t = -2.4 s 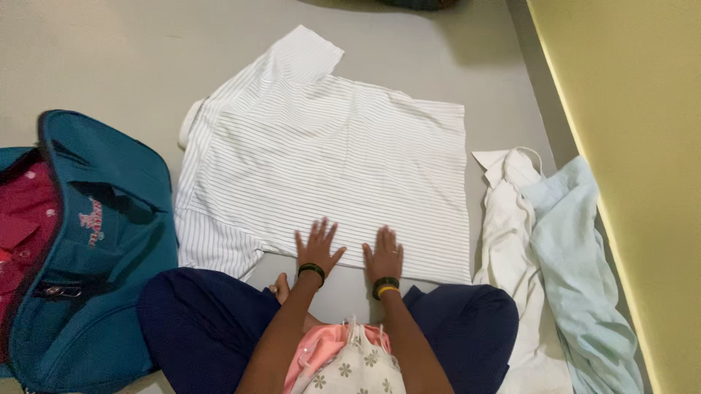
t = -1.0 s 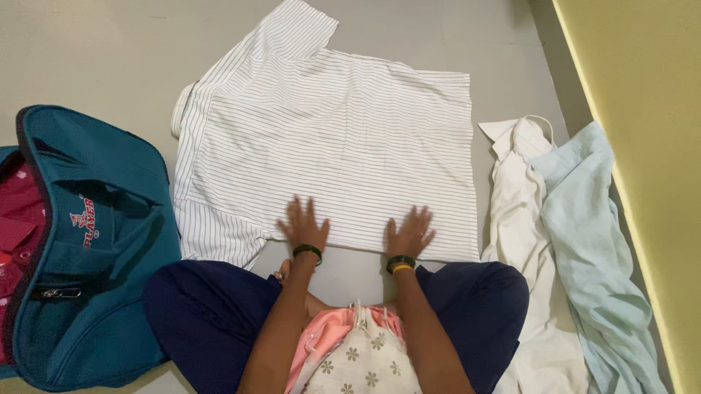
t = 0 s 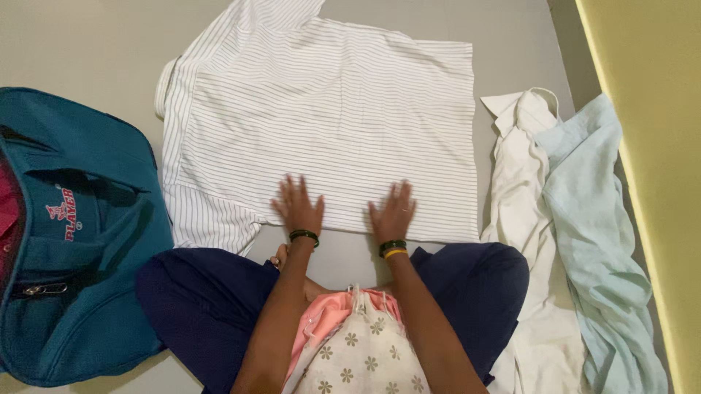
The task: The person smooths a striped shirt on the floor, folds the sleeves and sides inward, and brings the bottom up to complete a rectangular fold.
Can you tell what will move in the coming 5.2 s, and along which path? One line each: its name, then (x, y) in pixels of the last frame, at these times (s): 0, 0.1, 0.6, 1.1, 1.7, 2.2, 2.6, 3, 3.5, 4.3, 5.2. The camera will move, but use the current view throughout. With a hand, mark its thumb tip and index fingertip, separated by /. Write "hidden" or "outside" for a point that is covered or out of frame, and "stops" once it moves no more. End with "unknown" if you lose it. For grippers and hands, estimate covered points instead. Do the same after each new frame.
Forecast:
left hand: (322, 196)/(300, 175) (342, 205)/(330, 182) (309, 197)/(288, 179) (350, 215)/(349, 189) (318, 196)/(294, 176) (332, 204)/(316, 182) (321, 202)/(298, 180) (340, 216)/(332, 192) (312, 228)/(301, 205) (330, 237)/(319, 212) (331, 225)/(317, 201)
right hand: (370, 203)/(396, 184) (353, 210)/(369, 186) (381, 200)/(416, 193) (348, 209)/(354, 187) (377, 194)/(406, 180) (367, 201)/(387, 184) (378, 199)/(407, 184) (351, 218)/(366, 196) (397, 230)/(420, 212) (384, 230)/(406, 207) (393, 218)/(418, 200)

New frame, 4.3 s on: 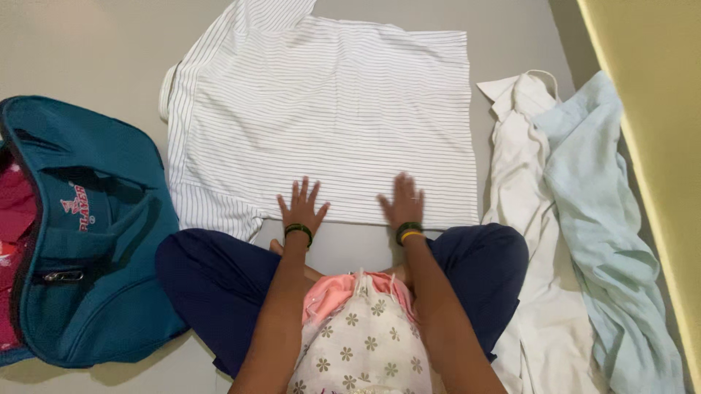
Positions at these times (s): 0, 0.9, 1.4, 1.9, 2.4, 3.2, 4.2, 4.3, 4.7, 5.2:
left hand: (327, 203)/(317, 182) (328, 193)/(315, 173) (323, 192)/(296, 174) (341, 173)/(338, 152) (301, 154)/(284, 136) (247, 145)/(220, 135) (236, 151)/(206, 146) (228, 154)/(197, 150) (227, 147)/(197, 139) (200, 150)/(169, 147)
right hand: (378, 195)/(399, 174) (386, 183)/(410, 166) (427, 156)/(462, 153) (380, 161)/(396, 141) (357, 153)/(369, 135) (418, 144)/(446, 139) (394, 147)/(423, 136) (404, 145)/(434, 137) (382, 155)/(409, 138) (413, 144)/(442, 136)

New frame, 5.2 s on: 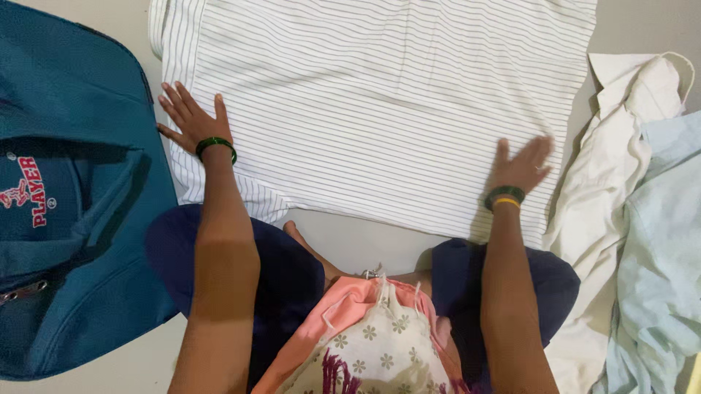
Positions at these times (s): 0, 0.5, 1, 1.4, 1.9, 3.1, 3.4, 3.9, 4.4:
white striped shirt: (375, 81) (375, 81) (375, 81) (375, 81) (364, 57) (389, 77) (398, 83) (411, 95) (419, 116)
left hand: (218, 93)/(173, 80) (353, 129)/(347, 95) (289, 97)/(264, 71) (265, 96)/(240, 70) (243, 68)/(205, 47) (340, 126)/(344, 99) (364, 111)/(362, 86) (310, 133)/(307, 101) (354, 195)/(364, 161)
right hand: (501, 141)/(542, 138) (384, 154)/(401, 125) (475, 128)/(513, 120) (374, 112)/(391, 81) (321, 45)/(343, 4) (362, 151)/(398, 122) (394, 131)/(428, 100) (331, 229)/(321, 198) (370, 243)/(366, 231)

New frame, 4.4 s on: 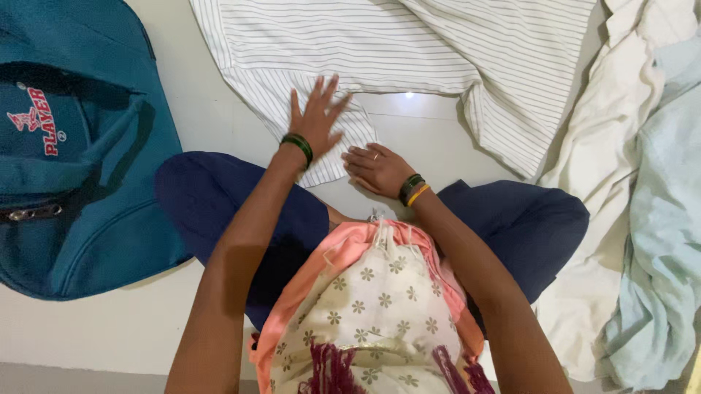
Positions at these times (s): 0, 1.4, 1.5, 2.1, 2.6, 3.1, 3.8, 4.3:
white striped shirt: (400, 42) (392, 39) (388, 38) (382, 38) (373, 40) (361, 39) (338, 15) (323, 26)
left hand: (340, 130)/(349, 94) (347, 130)/(351, 101) (342, 131)/(343, 98) (303, 103)/(289, 78) (274, 88)/(271, 92) (257, 93)/(273, 76) (312, 179)/(296, 149) (257, 106)/(249, 90)
right hand: (357, 176)/(353, 165) (322, 201)/(310, 180) (326, 203)/(315, 189) (324, 158)/(343, 120) (304, 193)/(293, 187) (300, 168)/(285, 169) (248, 99)/(234, 81) (290, 142)/(276, 127)

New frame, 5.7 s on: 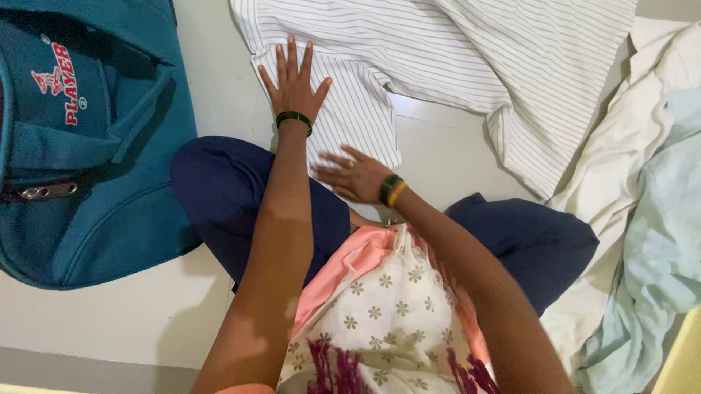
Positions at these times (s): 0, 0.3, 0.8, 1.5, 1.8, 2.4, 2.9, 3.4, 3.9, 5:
white striped shirt: (433, 46) (436, 49) (426, 46) (420, 52) (425, 54) (438, 52) (434, 52) (443, 52) (438, 52) (455, 59)
left hand: (331, 80)/(308, 45) (317, 66)/(289, 32) (290, 58)/(254, 41) (354, 83)/(352, 50) (353, 72)/(348, 61) (324, 70)/(328, 48) (314, 66)/(295, 37) (313, 61)/(277, 32) (330, 74)/(300, 46) (329, 122)/(373, 102)
right hand: (335, 191)/(315, 175) (364, 164)/(342, 153) (342, 140)/(376, 105) (321, 178)/(318, 146) (344, 157)/(336, 142) (336, 149)/(352, 118) (331, 176)/(314, 164) (347, 183)/(338, 154) (345, 164)/(355, 125) (527, 144)/(565, 140)

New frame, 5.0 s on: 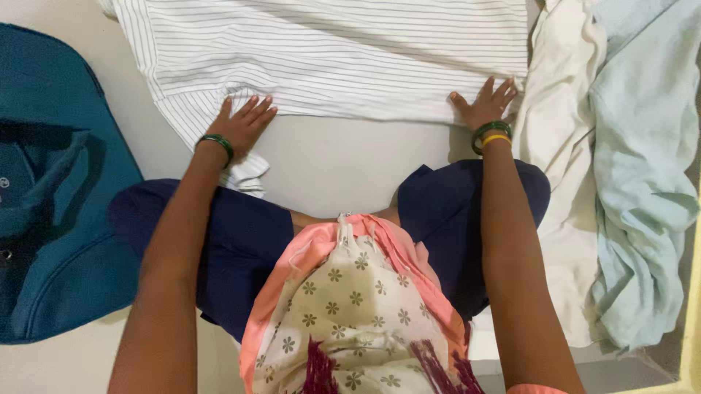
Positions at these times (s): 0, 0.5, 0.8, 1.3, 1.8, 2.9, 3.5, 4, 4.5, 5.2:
white striped shirt: (334, 44) (325, 49) (337, 52) (328, 50) (318, 51) (320, 54) (315, 46) (312, 41) (331, 41) (327, 52)
left hand: (239, 137)/(274, 108) (257, 159)/(265, 123) (332, 153)/(318, 110) (267, 148)/(209, 137) (288, 165)/(231, 149) (177, 161)/(187, 152) (146, 111)/(143, 113) (79, 108)/(76, 108) (310, 16)/(296, 4) (185, 44)/(139, 47)
right hand: (450, 96)/(494, 79) (438, 108)/(484, 90) (344, 165)/(361, 118) (434, 137)/(476, 122) (404, 167)/(447, 135) (493, 138)/(495, 132) (515, 90)/(528, 87) (513, 90)/(526, 79) (488, 111)/(498, 94) (373, 79)/(401, 57)

